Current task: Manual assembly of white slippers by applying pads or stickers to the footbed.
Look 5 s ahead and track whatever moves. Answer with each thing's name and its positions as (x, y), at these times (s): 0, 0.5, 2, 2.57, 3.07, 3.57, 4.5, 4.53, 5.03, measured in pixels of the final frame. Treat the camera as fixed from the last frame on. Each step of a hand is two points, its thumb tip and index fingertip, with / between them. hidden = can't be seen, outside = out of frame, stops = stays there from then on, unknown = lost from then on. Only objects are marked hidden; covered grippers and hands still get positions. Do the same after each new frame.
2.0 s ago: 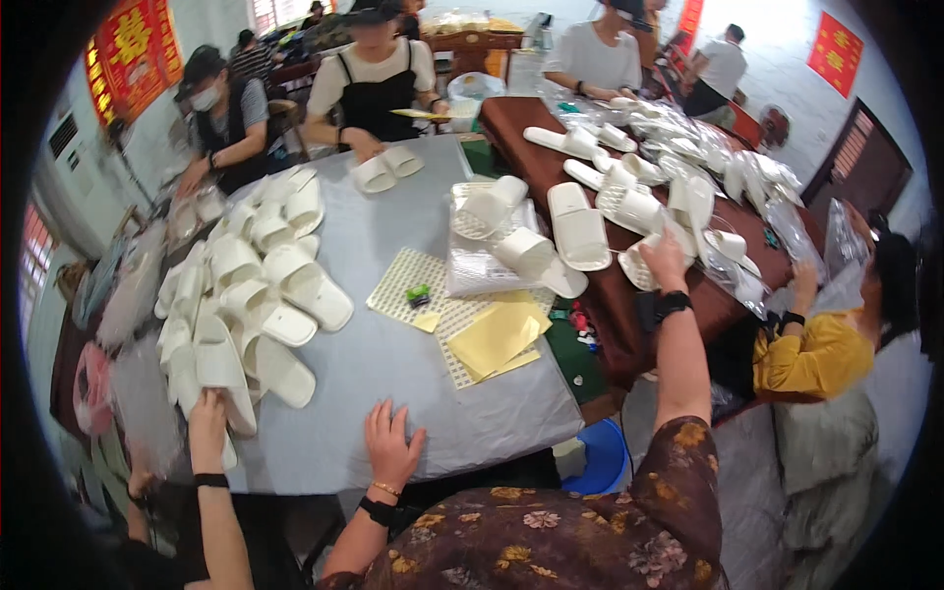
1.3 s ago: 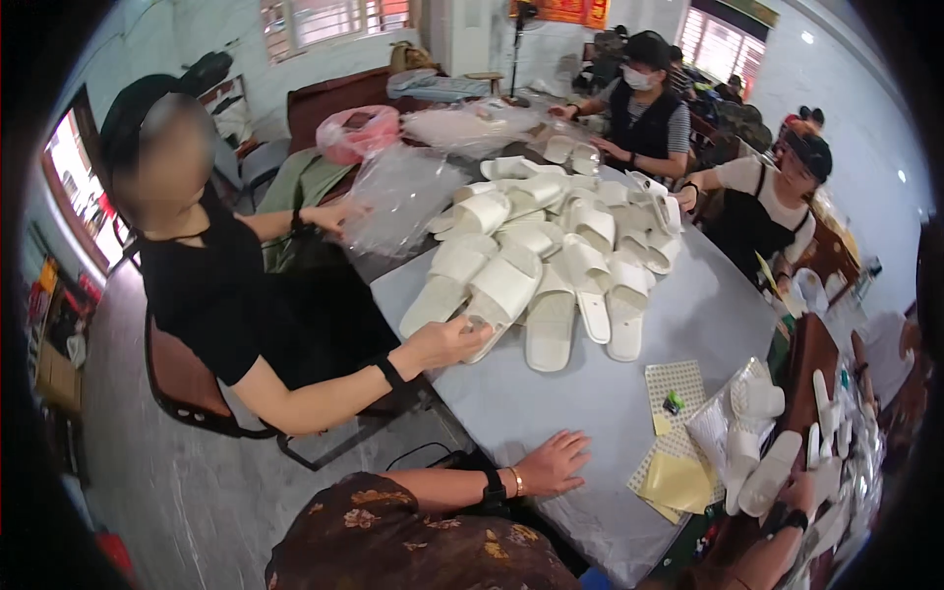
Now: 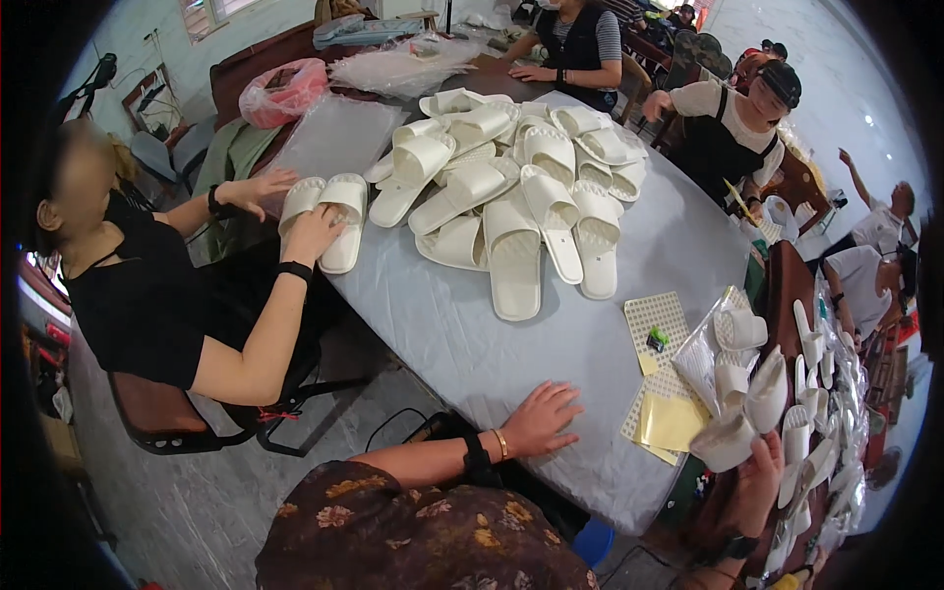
white slipper (first pair, left foot): (726, 441) (597, 387) (579, 368) stops
white slipper (first pair, right foot): (767, 391) (648, 384) (616, 391) (618, 385) (619, 394) stops
left hand: (575, 437)/(581, 405) (564, 385)/(558, 349) (582, 432)/(596, 412) (588, 436)/(610, 417) stops
right hand: (760, 440)/(763, 423) (635, 415)/(638, 390) (616, 428)/(624, 415) (614, 417)/(615, 417) (666, 397)/(667, 391) (661, 398)/(663, 393) (656, 400)/(662, 392) (657, 400)/(662, 392) (661, 403)/(666, 401)

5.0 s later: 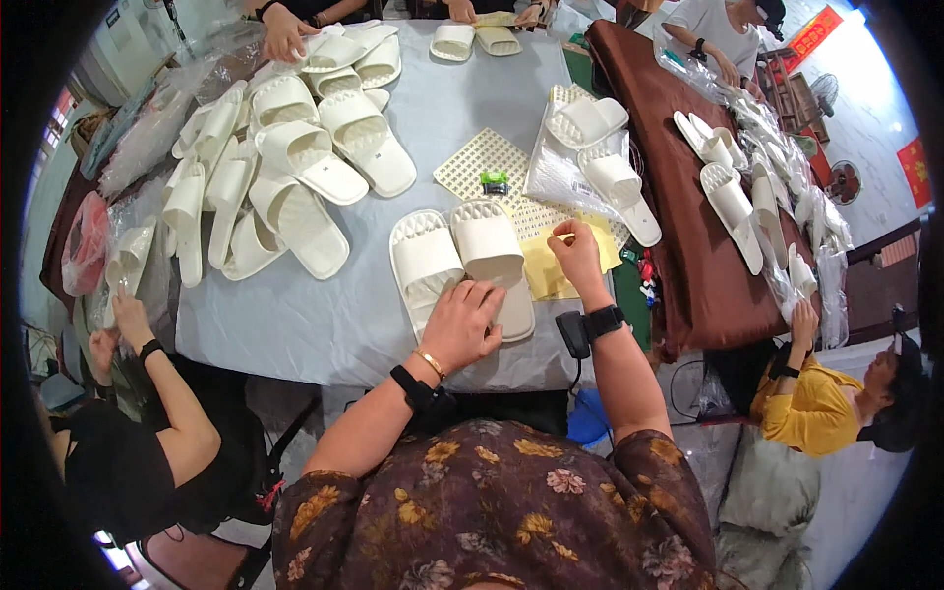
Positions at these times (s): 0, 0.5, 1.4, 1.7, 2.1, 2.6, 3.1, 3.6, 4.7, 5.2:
white slipper (first pair, left foot): (426, 270) (427, 267) (427, 266) (427, 267) (425, 268) (431, 272) (408, 300) (85, 366) stops
white slipper (first pair, right foot): (491, 265) (489, 255) (489, 254) (489, 254) (489, 254) (499, 268) (479, 306) (109, 327) stops
white slipper (second pair, left foot): (732, 214) (732, 214) (732, 214) (732, 214) (732, 214) (732, 214) (732, 214) (732, 214) (731, 214) (753, 220)
white slipper (second pair, right foot): (767, 215) (767, 215) (767, 215) (767, 215) (767, 215) (767, 215) (767, 215) (767, 215) (767, 215) (748, 196)
left hand: (496, 326)/(502, 290) (498, 326)/(495, 293) (499, 328)/(497, 293) (498, 327)/(495, 295) (497, 322)/(495, 290) (481, 310)/(473, 283) (492, 309)/(459, 292) (312, 186)/(281, 161) (422, 331)/(407, 303) (435, 331)/(419, 304)
right hand: (550, 242)/(554, 237) (510, 290)/(511, 286) (510, 288)/(512, 282) (513, 281)/(518, 268) (514, 285)/(511, 279) (550, 300)/(547, 287) (553, 303)/(551, 292) (552, 306)/(550, 298) (730, 219)/(744, 222) (784, 219)/(787, 214)

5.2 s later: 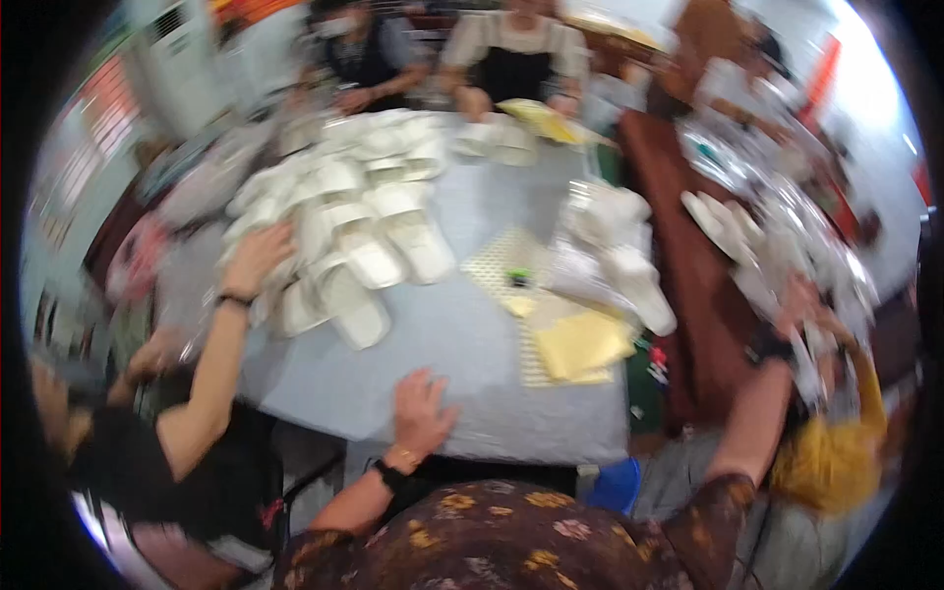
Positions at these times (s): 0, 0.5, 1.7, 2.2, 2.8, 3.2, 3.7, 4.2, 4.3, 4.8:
white slipper (second pair, left foot): (767, 288) (607, 270) (426, 351) (424, 347) (435, 414) (434, 407) (428, 383) (423, 371) stops
white slipper (second pair, right foot): (757, 268) (712, 246) (489, 349) (501, 358) (494, 375) (506, 371) (488, 371) (486, 360) (485, 358) (491, 369)
left hand: (456, 406)/(443, 381) (496, 413)/(473, 362) (443, 364)/(444, 341) (458, 352)/(440, 329) (448, 382)/(427, 352) (442, 404)/(417, 343) (474, 417)/(473, 391) (494, 428)/(493, 399) stops
right hand: (797, 281)/(800, 275) (756, 328)/(771, 304) (500, 403)/(502, 378) (530, 358)/(527, 357) (493, 411)/(510, 354) (530, 385)/(533, 344) (517, 371)/(522, 353) (509, 398)/(508, 391) (506, 398)/(507, 393) (554, 374)/(555, 372)

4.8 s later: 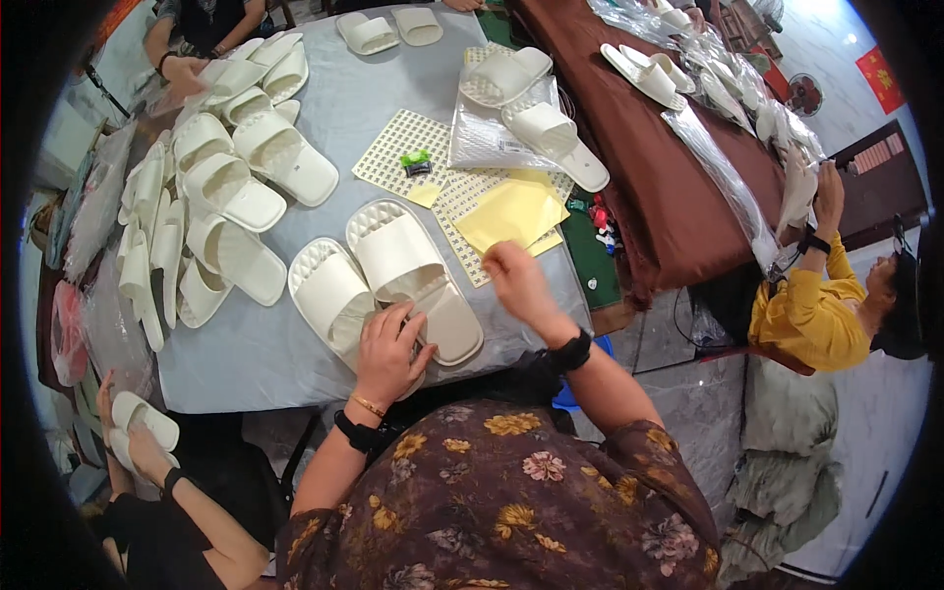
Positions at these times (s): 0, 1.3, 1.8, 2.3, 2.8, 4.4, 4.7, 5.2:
right hand: (487, 265)/(488, 263) (507, 214)/(507, 209) (493, 219)/(489, 213) (488, 207)/(487, 203) (489, 205)/(489, 201) (457, 283)/(459, 276) (446, 301)/(447, 296) (447, 289)/(447, 274)

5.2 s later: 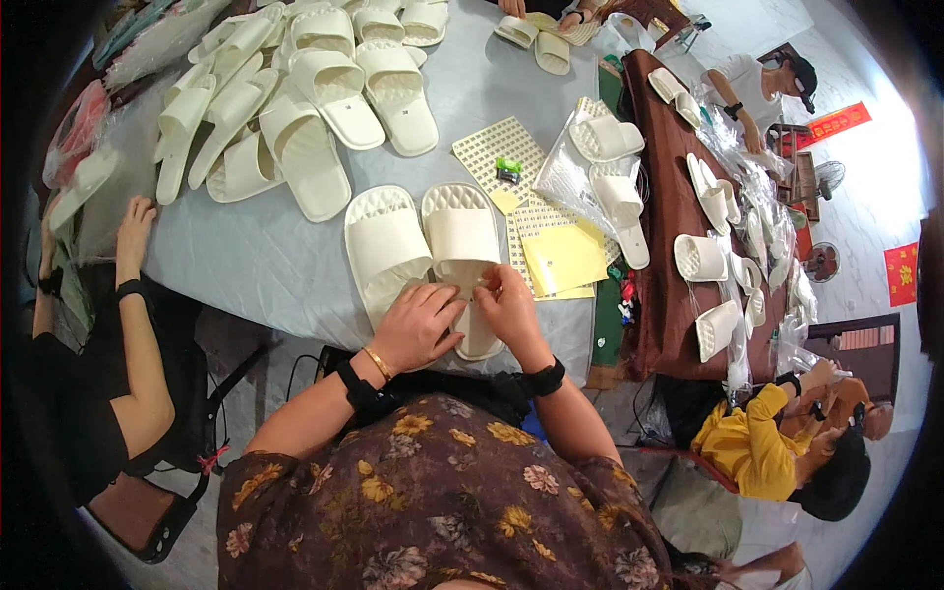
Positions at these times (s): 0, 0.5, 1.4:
white slipper (second pair, left foot): (388, 257) (391, 264) (337, 132)
white slipper (second pair, right foot): (463, 263) (468, 271) (403, 198)
left hand: (460, 334)/(461, 303) (445, 316)/(440, 291) (393, 197)/(370, 151)
right hand: (482, 290)/(488, 277) (519, 291)/(522, 282) (512, 291)/(516, 283)

